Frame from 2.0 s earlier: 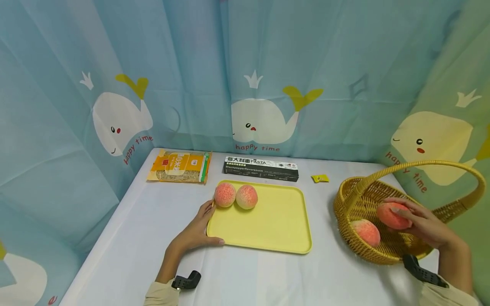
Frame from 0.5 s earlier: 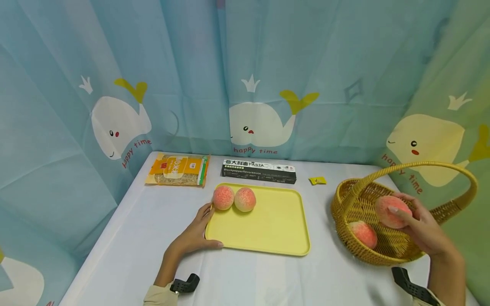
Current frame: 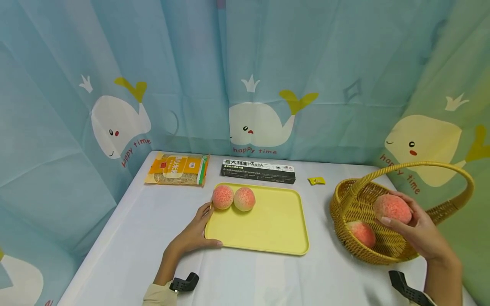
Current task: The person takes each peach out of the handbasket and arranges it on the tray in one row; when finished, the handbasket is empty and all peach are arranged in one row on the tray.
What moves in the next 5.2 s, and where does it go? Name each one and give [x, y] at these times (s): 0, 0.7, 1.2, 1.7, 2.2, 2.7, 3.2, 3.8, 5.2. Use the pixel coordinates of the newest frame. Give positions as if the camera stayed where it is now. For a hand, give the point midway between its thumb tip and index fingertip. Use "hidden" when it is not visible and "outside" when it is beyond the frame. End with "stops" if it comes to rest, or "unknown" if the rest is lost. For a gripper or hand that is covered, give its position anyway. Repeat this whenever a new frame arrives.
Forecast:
pink peach: [392, 210] [371, 220] [346, 221] [318, 216] [298, 208] [283, 203] [270, 202] stops
right hand: [397, 206] [377, 218] [354, 219] [325, 213] [305, 206] [289, 201] [276, 200] stops

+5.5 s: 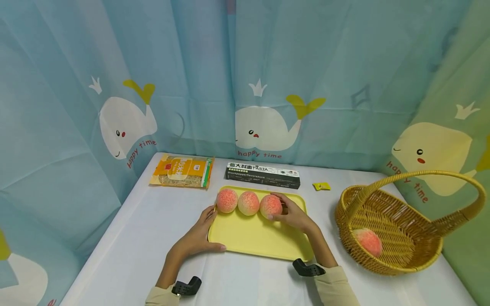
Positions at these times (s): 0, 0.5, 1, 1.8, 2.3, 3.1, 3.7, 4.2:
right hand: [279, 205] [280, 205] [282, 204] [292, 202] [307, 206] [356, 219] [378, 224] [384, 221]

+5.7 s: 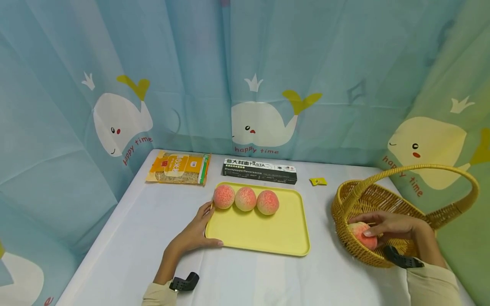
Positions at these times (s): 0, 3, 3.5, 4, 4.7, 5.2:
pink peach: [363, 235] hidden [383, 206] [384, 209] [366, 222] [327, 213]

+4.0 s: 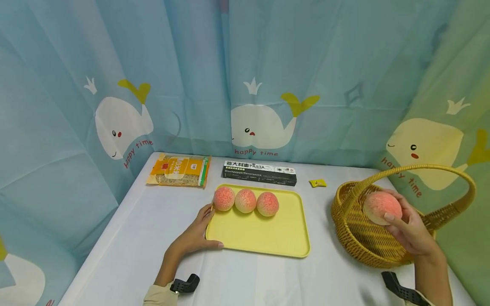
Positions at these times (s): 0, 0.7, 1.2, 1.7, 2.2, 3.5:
pink peach: [382, 208] [364, 222] [326, 213] [302, 206] [292, 207] [291, 206]
right hand: [393, 202] [369, 217] [332, 212] [309, 204] [299, 205] [299, 204]

